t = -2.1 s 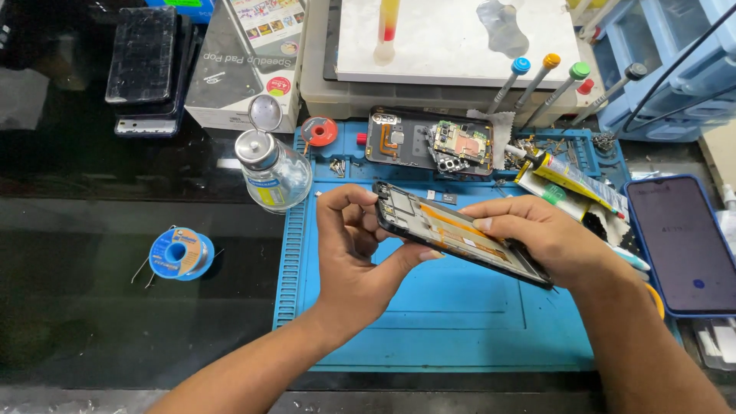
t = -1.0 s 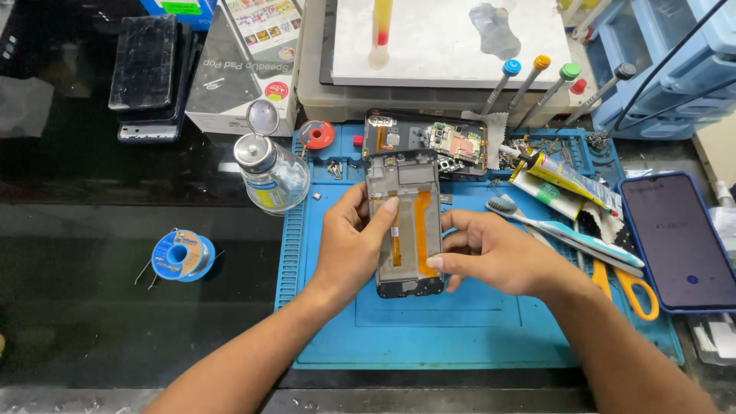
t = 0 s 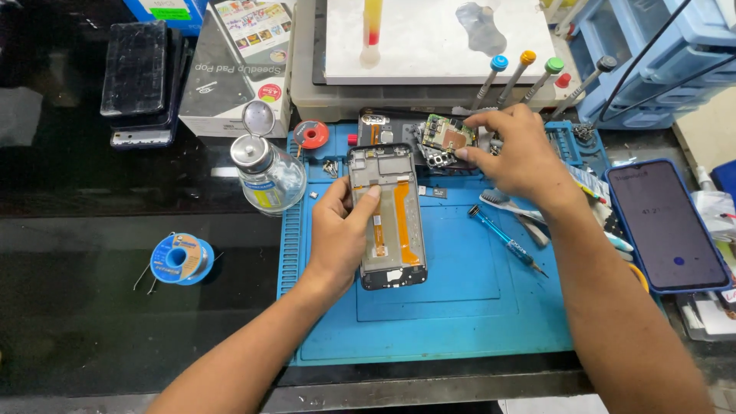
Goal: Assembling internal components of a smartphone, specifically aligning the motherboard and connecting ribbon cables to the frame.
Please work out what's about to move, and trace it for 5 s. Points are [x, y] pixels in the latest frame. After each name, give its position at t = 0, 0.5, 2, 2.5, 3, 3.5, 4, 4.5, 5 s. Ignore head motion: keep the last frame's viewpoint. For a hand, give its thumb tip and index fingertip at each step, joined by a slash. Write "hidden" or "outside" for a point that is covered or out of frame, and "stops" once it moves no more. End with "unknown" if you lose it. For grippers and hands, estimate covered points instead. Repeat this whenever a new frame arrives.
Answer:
smartphone frame with orange ribbon cables: [388, 216] [403, 230] [408, 241] [411, 235] [412, 234] stops
green phone motherboard: [449, 136] [458, 126] [426, 184] [422, 178] [418, 179] stops
left hand: [379, 189]/[377, 176] [401, 201]/[402, 189] [413, 214]/[418, 190] [414, 208]/[416, 188] [414, 204]/[415, 185] stops
right hand: [464, 153]/[467, 124] [484, 131]/[483, 119] [455, 172]/[445, 167] [453, 166]/[443, 162] [448, 168]/[441, 161] [447, 168]/[440, 161] [446, 170]/[440, 163] [454, 172]/[445, 163] [444, 168]/[438, 156]

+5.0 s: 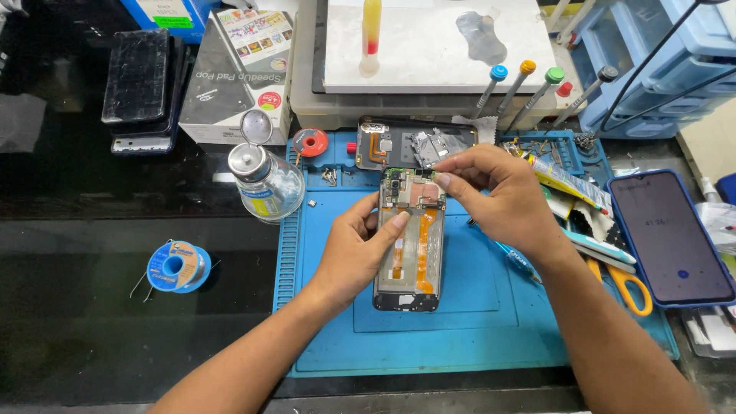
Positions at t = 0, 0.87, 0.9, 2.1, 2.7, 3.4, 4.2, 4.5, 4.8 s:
smartphone frame with orange ribbon cables: [411, 240] [411, 248] [411, 248] [410, 248] [410, 252] [409, 249] [400, 219] stops
left hand: [416, 214]/[414, 191] [380, 195]/[401, 212] [380, 195]/[401, 212] [379, 195]/[403, 205] [381, 189]/[403, 221] [377, 189]/[401, 221] [401, 213]/[391, 177] [398, 215]/[357, 149] [396, 217]/[381, 167]
right hand: [442, 179]/[436, 166] [432, 185]/[426, 167] [432, 186]/[426, 168] [439, 189]/[430, 169] [438, 191]/[428, 172] [452, 177]/[435, 160] [430, 200]/[437, 156] [441, 185]/[432, 162] [449, 194]/[437, 161]

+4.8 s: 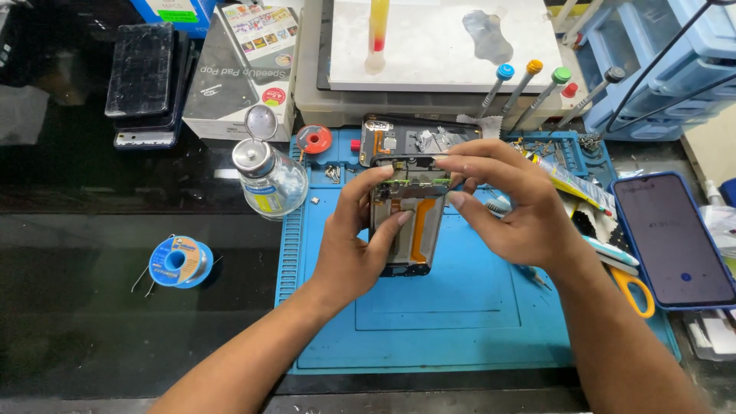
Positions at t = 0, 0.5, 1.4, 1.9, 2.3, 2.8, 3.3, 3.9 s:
left hand: [401, 215]/[387, 165] [402, 212]/[387, 162] [404, 216]/[390, 166] [409, 214]/[395, 167] [400, 203]/[395, 184] [399, 203]/[392, 191] [399, 198]/[394, 186] [402, 193]/[403, 175]
right hand: [455, 193]/[444, 159] [474, 174]/[448, 166] [458, 163]/[443, 164] [463, 181]/[439, 171] [454, 186]/[442, 176] [457, 182]/[450, 178] [459, 189]/[456, 183] [457, 198]/[458, 183]

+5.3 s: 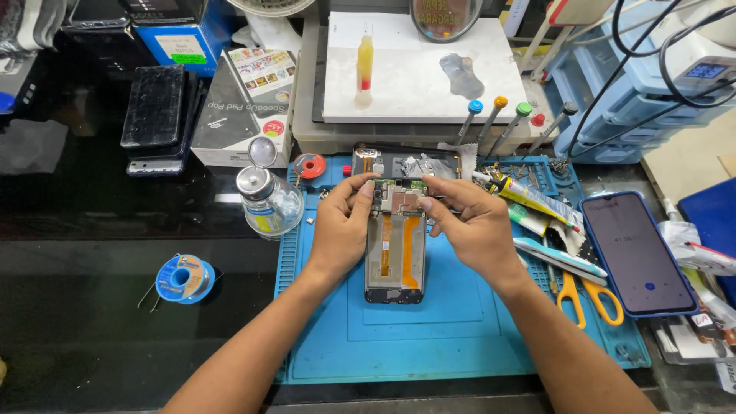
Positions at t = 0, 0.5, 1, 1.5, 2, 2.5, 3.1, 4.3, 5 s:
smartphone frame with orange ribbon cables: [397, 241] [399, 244] [400, 242] [400, 243] [402, 244] [401, 244] [400, 245] [321, 167] [306, 161]
green phone motherboard: [400, 197] [400, 198] [399, 200] [397, 203] [398, 206] [394, 208] [393, 209] [441, 272] [437, 279]
left hand: [374, 181]/[387, 175] [371, 182]/[388, 175] [376, 191]/[387, 175] [401, 224]/[389, 173] [402, 226]/[391, 176] [400, 226]/[390, 175] [401, 227]/[390, 176] [316, 163]/[269, 128] [281, 152]/[230, 124]
right hand: [425, 202]/[427, 174] [425, 199]/[428, 170] [426, 200]/[427, 170] [422, 211]/[420, 181] [421, 210]/[422, 191] [422, 211]/[421, 197] [425, 218]/[418, 200] [472, 257]/[465, 249] [311, 224]/[320, 214]

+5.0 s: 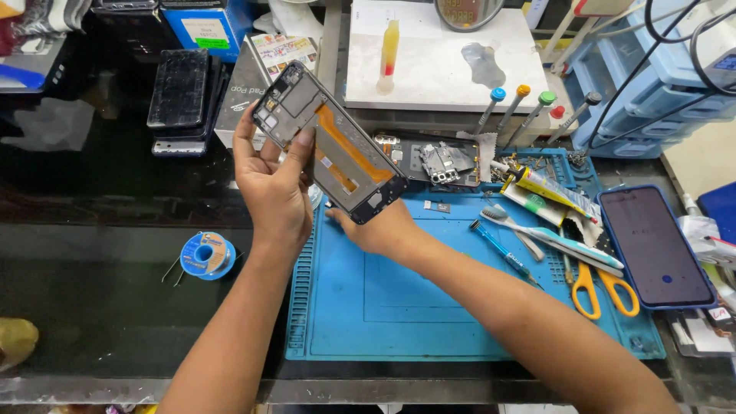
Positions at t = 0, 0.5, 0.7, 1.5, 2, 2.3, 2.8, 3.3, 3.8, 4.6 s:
smartphone frame with orange ribbon cables: [330, 143] [358, 159] [359, 166] [413, 229] stops
tiny square camera module: [329, 205] [361, 194] [375, 189] [440, 166] [461, 149] [454, 152] [447, 169] [437, 172] [456, 148] [454, 150]
left hand: [308, 132]/[258, 103] [337, 145]/[292, 111] [342, 149]/[298, 111] [416, 209]/[400, 155] [416, 210]/[402, 154] [419, 213]/[404, 155] [416, 215]/[408, 161] stops
right hand: [330, 207]/[338, 198] [339, 195]/[340, 188] [385, 180]/[382, 173] [444, 167]/[439, 162] [468, 149]/[460, 146] [462, 158]/[453, 145] [450, 177]/[442, 157] [440, 176]/[436, 160] [459, 159]/[455, 141] [458, 158]/[456, 138]

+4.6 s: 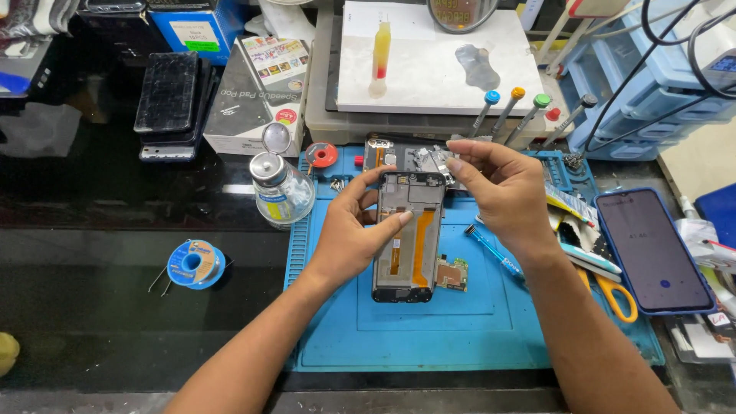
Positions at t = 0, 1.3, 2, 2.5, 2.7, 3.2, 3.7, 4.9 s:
tiny square camera module: [447, 155] [426, 180] [420, 184] stops
right hand: [451, 164]/[450, 143] [435, 184]/[433, 165] [427, 193]/[424, 170] [433, 196]/[425, 174] [431, 194]/[427, 174] stops

